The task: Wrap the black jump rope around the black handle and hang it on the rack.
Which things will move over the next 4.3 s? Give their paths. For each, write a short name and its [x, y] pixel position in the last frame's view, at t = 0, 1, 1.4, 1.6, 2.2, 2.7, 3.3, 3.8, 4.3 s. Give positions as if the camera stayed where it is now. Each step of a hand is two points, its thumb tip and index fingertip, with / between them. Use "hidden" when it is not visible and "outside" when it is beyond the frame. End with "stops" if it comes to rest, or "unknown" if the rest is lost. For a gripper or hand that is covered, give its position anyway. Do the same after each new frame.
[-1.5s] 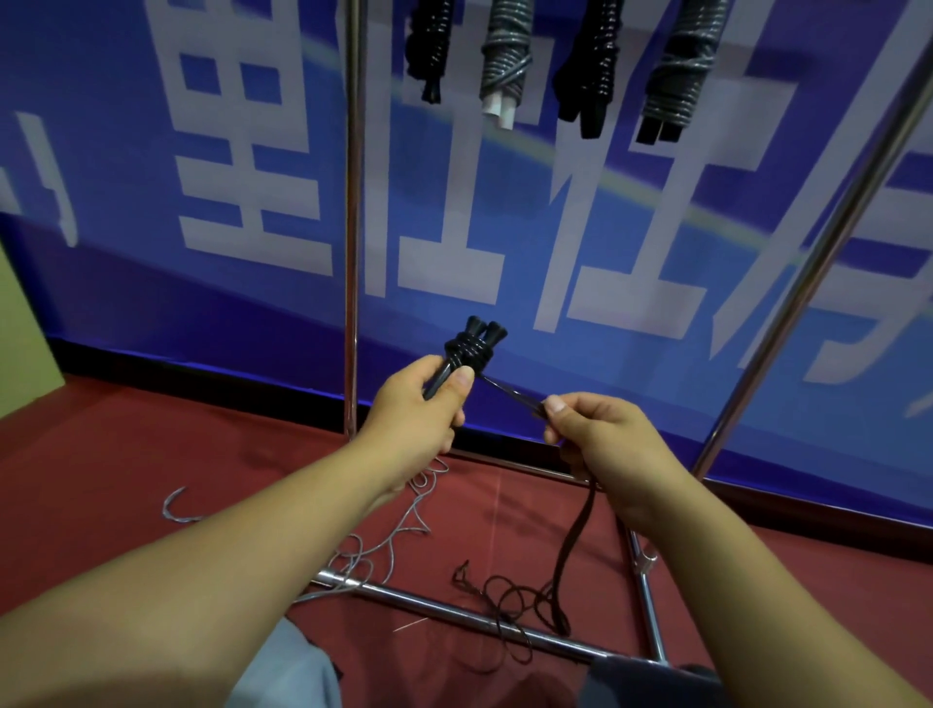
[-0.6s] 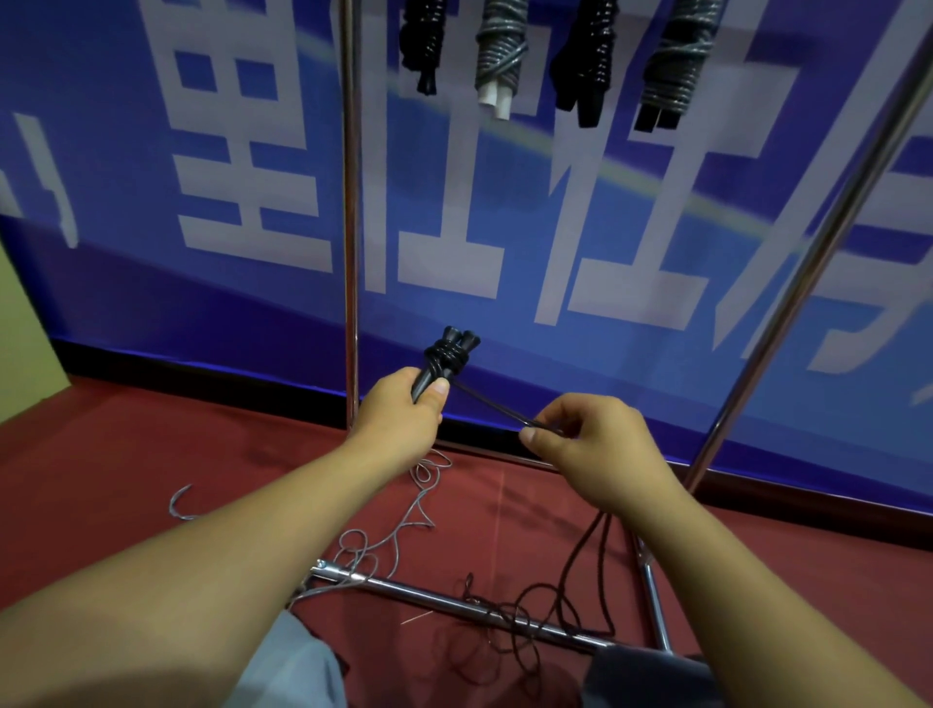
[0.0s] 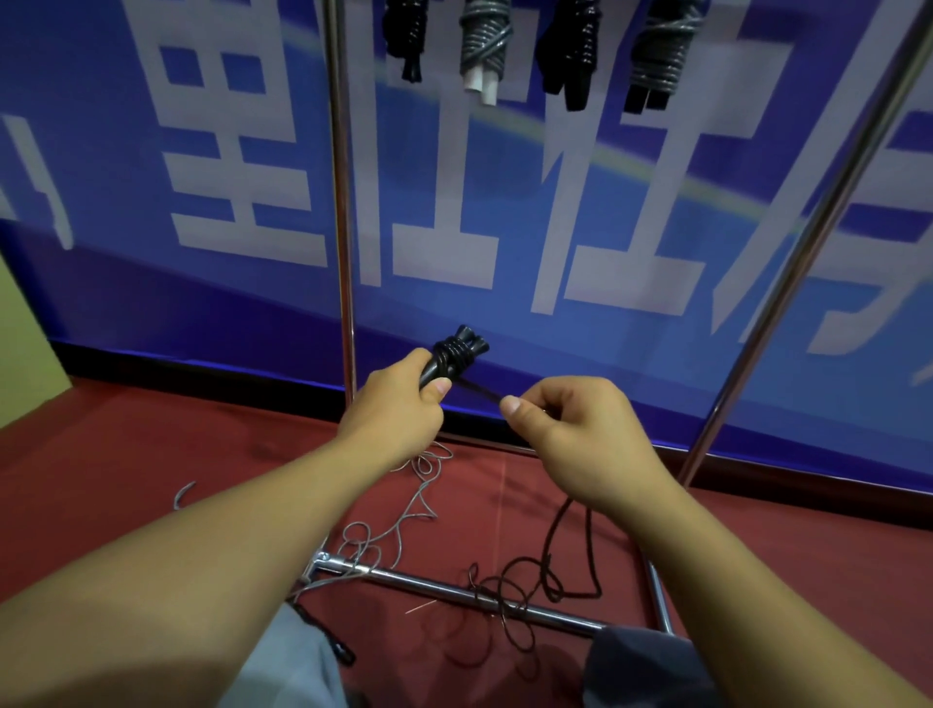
black jump rope with black handles: [446, 363] [497, 483] [528, 479] [537, 474] [493, 369] [453, 345] [430, 343] [432, 358] [447, 362]
left hand: [442, 377]/[438, 380] [483, 495]/[462, 501] [507, 503]/[502, 494] [508, 495]/[522, 477] [492, 393]/[480, 404] [454, 361]/[446, 384] [434, 357]/[432, 366] [433, 367]/[430, 384] [441, 377]/[432, 389]
right hand: [505, 394]/[530, 437] [509, 400]/[527, 402] [525, 408]/[541, 418] [518, 414]/[534, 431] [515, 383]/[518, 431] [511, 402]/[530, 397] [511, 401]/[531, 421] [526, 392]/[535, 423] [527, 404]/[522, 439]

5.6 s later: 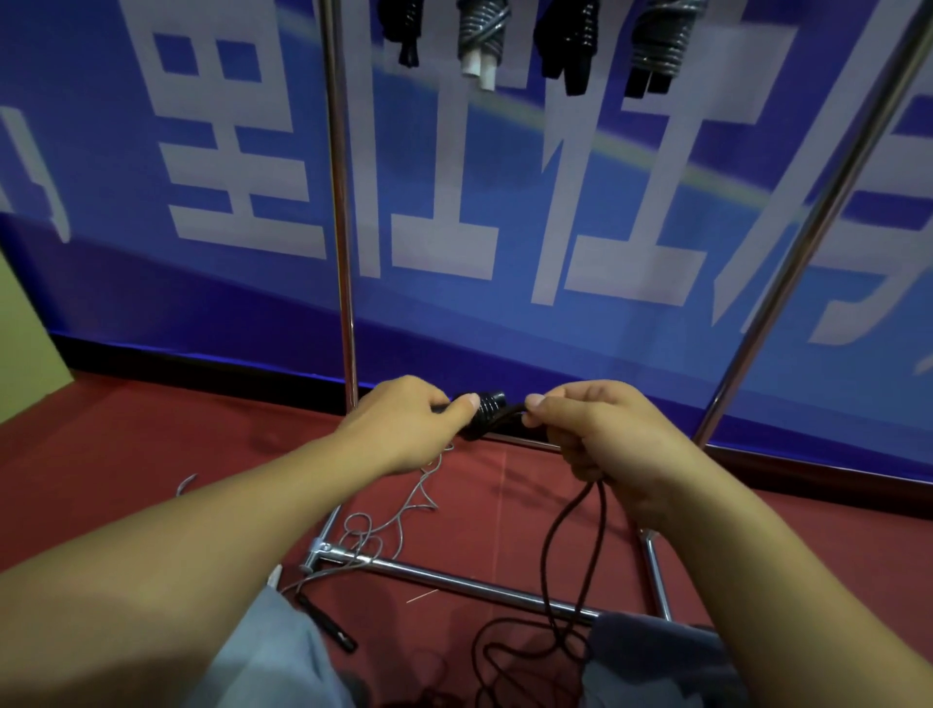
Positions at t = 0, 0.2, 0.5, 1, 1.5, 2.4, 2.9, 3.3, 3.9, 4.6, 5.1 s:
black jump rope with black handles: [480, 413] [483, 411] [481, 424] [514, 471] [511, 476] [534, 400] [492, 358] [452, 338] [463, 349] [458, 356] [461, 347]
left hand: [474, 391]/[444, 433] [475, 401]/[449, 434] [473, 439]/[463, 450] [508, 489]/[493, 489] [497, 495]/[493, 491] [519, 434]/[519, 432] [485, 378]/[484, 398] [452, 357]/[450, 375] [455, 370]/[445, 384] [450, 374]/[446, 377] [450, 366]/[446, 371]
right hand: [524, 399]/[526, 426] [532, 393]/[530, 416] [519, 411]/[531, 424] [511, 412]/[523, 431] [520, 402]/[536, 417] [519, 409]/[520, 423] [519, 379]/[521, 397] [521, 376]/[535, 399] [539, 425]/[532, 428] [521, 421]/[515, 444] [522, 424]/[534, 468]

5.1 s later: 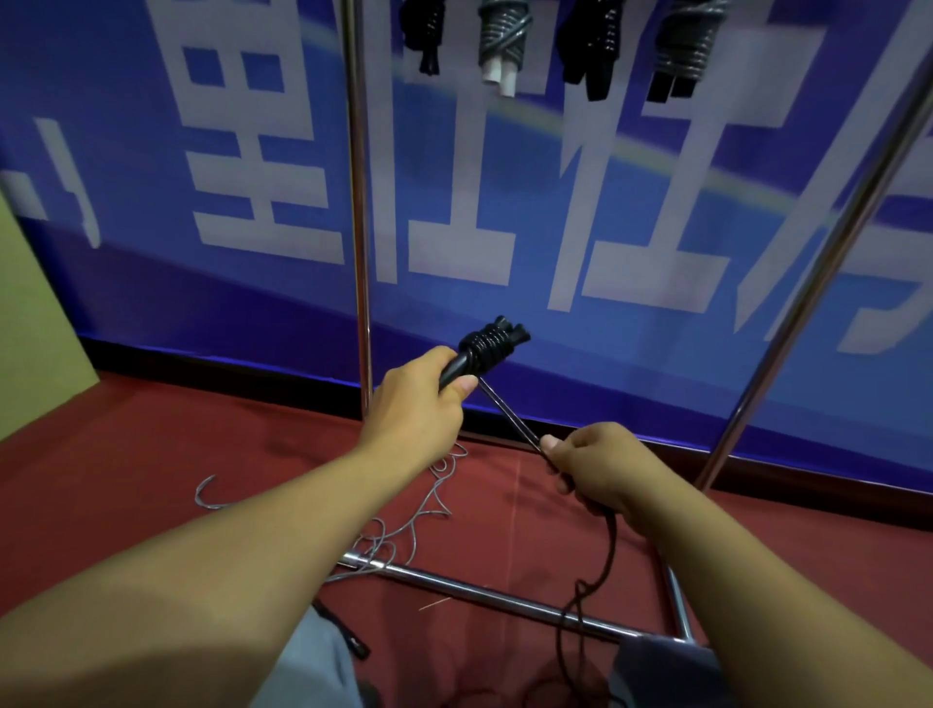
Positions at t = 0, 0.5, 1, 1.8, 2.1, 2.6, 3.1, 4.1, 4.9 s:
black jump rope with black handles: [478, 353] [464, 367] [487, 429] [537, 500] [548, 499] [566, 427] [518, 355] [469, 348] [461, 363]
left hand: [467, 373]/[463, 377] [455, 383]/[449, 387] [476, 445]/[462, 449] [519, 516]/[509, 512] [523, 513]/[517, 509] [532, 453]/[531, 457] [502, 380]/[500, 398] [460, 365]/[458, 385] [452, 378]/[445, 396]
right hand: [540, 432]/[552, 478] [521, 424]/[522, 461] [517, 418]/[550, 446] [535, 413]/[554, 437] [537, 425]/[554, 442] [560, 440]/[549, 434] [540, 389]/[549, 415] [523, 423]/[535, 432] [510, 435]/[544, 460]

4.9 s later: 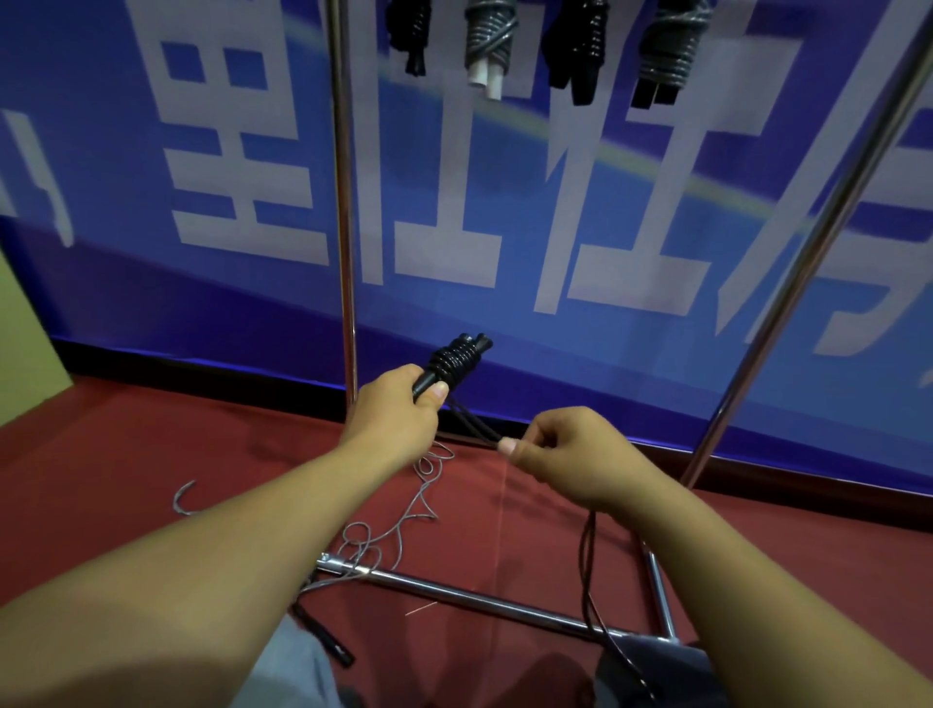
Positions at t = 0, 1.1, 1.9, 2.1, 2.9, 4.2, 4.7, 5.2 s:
black jump rope with black handles: [448, 366] [515, 490] [555, 481] [561, 483] [532, 358] [454, 345] [474, 347] [439, 356]
left hand: [438, 381]/[432, 399] [503, 505]/[481, 491] [529, 489]/[530, 486] [528, 489]/[535, 484] [509, 380]/[497, 383] [441, 362]/[451, 383] [458, 365]/[471, 380] [425, 371]/[432, 395]
right hand: [497, 438]/[531, 463] [523, 436]/[544, 442] [547, 413]/[556, 427] [548, 410]/[555, 419] [544, 398]/[551, 411] [536, 393]/[589, 427] [529, 433]/[536, 479] [497, 430]/[517, 469]

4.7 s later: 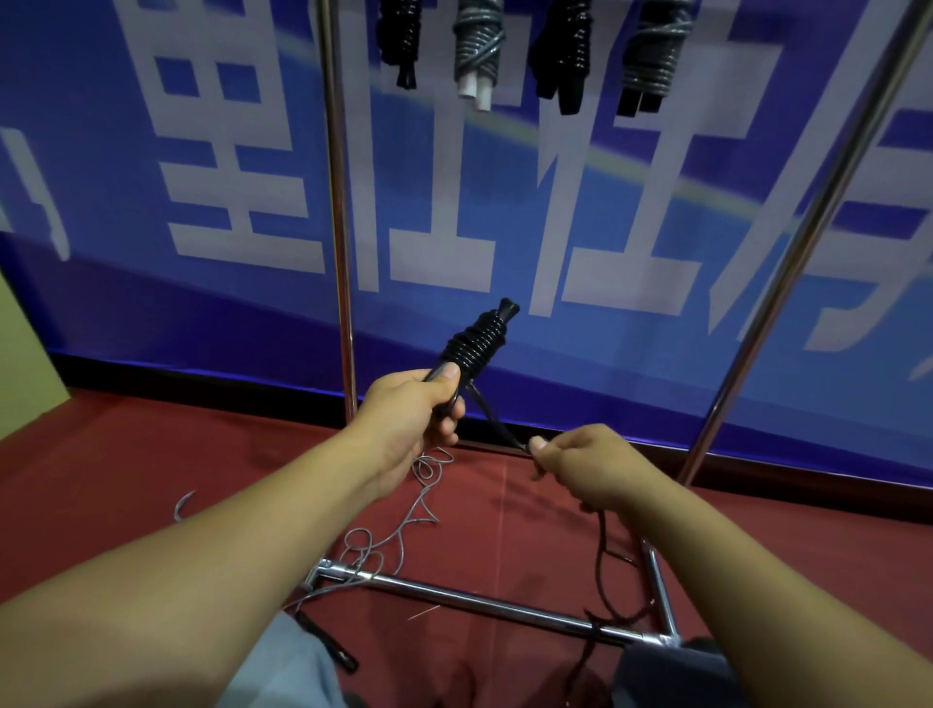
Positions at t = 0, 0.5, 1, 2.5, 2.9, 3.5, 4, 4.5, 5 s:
black jump rope with black handles: [469, 352] [436, 362] [448, 391] [532, 520] [541, 526] [577, 439] [480, 390] [463, 378] [462, 381]
left hand: [455, 369]/[468, 384] [422, 377]/[429, 399] [430, 399]/[417, 424] [511, 536]/[488, 531] [520, 541]/[496, 535] [544, 473]/[537, 476] [474, 411]/[466, 431] [455, 395]/[448, 416] [453, 403]/[432, 419]
right hand: [526, 435]/[533, 480] [494, 433]/[514, 471] [534, 409]/[543, 452] [513, 434]/[526, 440] [509, 449]/[531, 454] [553, 457]/[557, 441] [525, 423]/[522, 446] [506, 431]/[522, 466] [507, 417]/[508, 463]

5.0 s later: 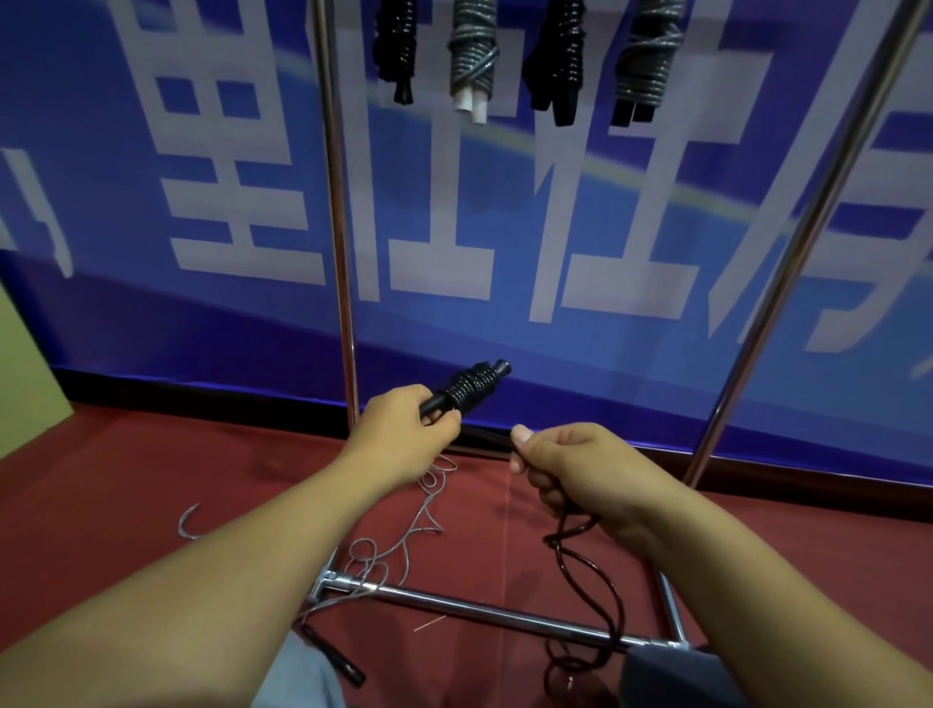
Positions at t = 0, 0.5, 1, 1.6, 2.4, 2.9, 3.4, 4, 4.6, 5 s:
black jump rope with black handles: [464, 391] [478, 399] [501, 458] [543, 522] [595, 500] [541, 382] [485, 369] [467, 388] [478, 412] [507, 461]
left hand: [455, 413]/[434, 429] [465, 416]/[446, 426] [486, 467]/[476, 467] [517, 525]/[502, 527] [556, 512]/[541, 516] [515, 413]/[525, 416] [469, 390]/[476, 411] [448, 406]/[451, 424] [461, 426]/[452, 442] [491, 473]/[478, 476]
right hand: [509, 426]/[511, 472] [513, 453]/[517, 490] [546, 449]/[537, 482] [555, 445]/[544, 469] [555, 438]/[570, 450] [555, 425]/[561, 463] [554, 452]/[528, 448] [548, 463]/[541, 466] [552, 410]/[552, 426] [535, 417]/[533, 417]

